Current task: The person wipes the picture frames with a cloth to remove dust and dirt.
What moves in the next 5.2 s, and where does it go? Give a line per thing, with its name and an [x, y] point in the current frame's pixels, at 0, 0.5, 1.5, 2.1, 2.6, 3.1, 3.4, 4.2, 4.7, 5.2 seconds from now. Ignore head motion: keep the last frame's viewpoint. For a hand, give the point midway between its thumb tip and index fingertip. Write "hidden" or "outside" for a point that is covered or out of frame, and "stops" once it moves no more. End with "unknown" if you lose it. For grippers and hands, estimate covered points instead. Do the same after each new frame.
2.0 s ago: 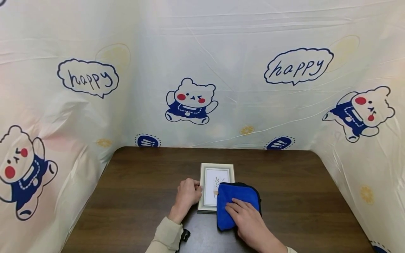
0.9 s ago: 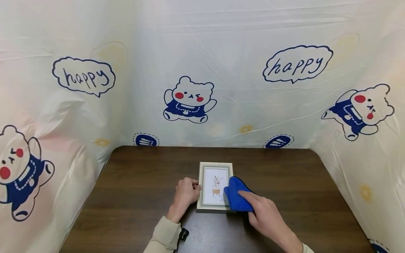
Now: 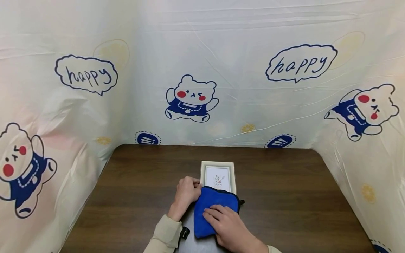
blue cloth with black trim: [216, 210] [214, 215] [228, 215] [236, 216] [244, 217] [244, 203] [237, 199] [214, 208] [213, 213] [218, 214]
right hand: [200, 221] [196, 224] [213, 224] [222, 226] [231, 226] [242, 212] [233, 204] [198, 220] [195, 225] [202, 224]

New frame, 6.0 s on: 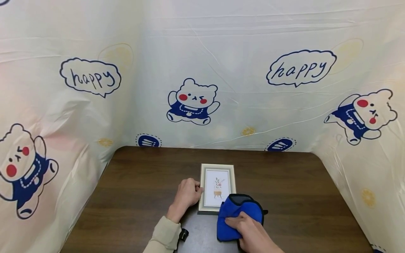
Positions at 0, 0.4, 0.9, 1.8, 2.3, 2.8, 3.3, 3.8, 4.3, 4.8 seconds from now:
blue cloth with black trim: [240, 218] [248, 219] [234, 228] [219, 240] [219, 238] stops
left hand: [196, 189] [196, 190] [197, 187] [196, 187] [194, 184] [194, 186] [194, 193] [199, 224] [200, 239] [206, 234]
right hand: [226, 230] [235, 231] [215, 244] outside [211, 230] [225, 193] [229, 187] stops

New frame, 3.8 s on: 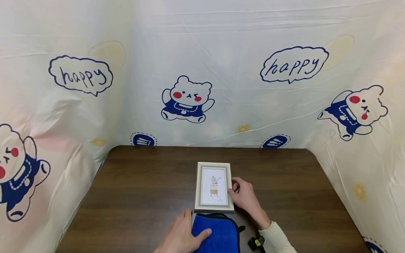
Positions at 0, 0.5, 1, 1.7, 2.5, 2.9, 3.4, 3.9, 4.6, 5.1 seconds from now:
blue cloth with black trim: [216, 235] [216, 235] [217, 233] [206, 220] [178, 175] [182, 158] [202, 168] [200, 175] [199, 180] [198, 189]
left hand: [195, 222] [196, 237] [202, 232] [195, 213] [170, 175] [175, 166] [195, 172] [196, 176] [195, 182] [195, 193]

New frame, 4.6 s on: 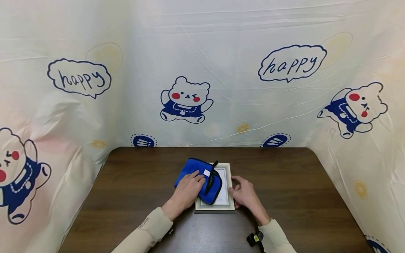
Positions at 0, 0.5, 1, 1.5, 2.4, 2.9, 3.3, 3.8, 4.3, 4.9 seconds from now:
blue cloth with black trim: [199, 181] [198, 190] [198, 201] [199, 206] [191, 162] [191, 170] [191, 173] [190, 177] [190, 184] [188, 193]
left hand: [195, 183] [195, 193] [194, 205] [191, 210] [185, 163] [194, 176] [194, 179] [194, 185] [192, 192] [192, 203]

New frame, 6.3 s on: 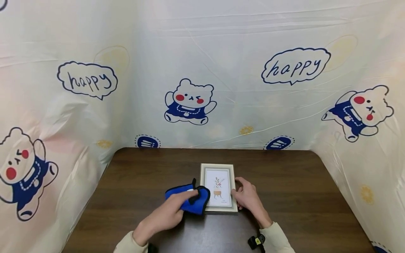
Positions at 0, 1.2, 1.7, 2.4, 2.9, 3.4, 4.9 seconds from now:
blue cloth with black trim: [189, 199] [194, 169] [195, 170] [194, 179] [193, 187] [193, 196] [173, 193]
left hand: [183, 200] [187, 165] [190, 169] [188, 179] [187, 188] [185, 198] [167, 190]

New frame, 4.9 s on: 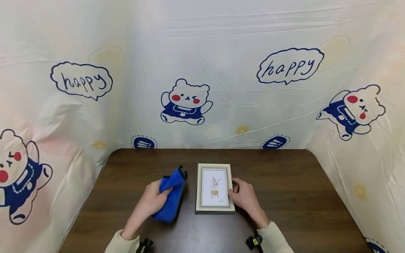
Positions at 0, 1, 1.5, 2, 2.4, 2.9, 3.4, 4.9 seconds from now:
blue cloth with black trim: [170, 194] [191, 170] [193, 173] [192, 181] [191, 188] [190, 197] [188, 207] [199, 152]
left hand: [164, 191] [184, 169] [185, 173] [184, 183] [184, 188] [183, 199] [181, 210] [189, 156]

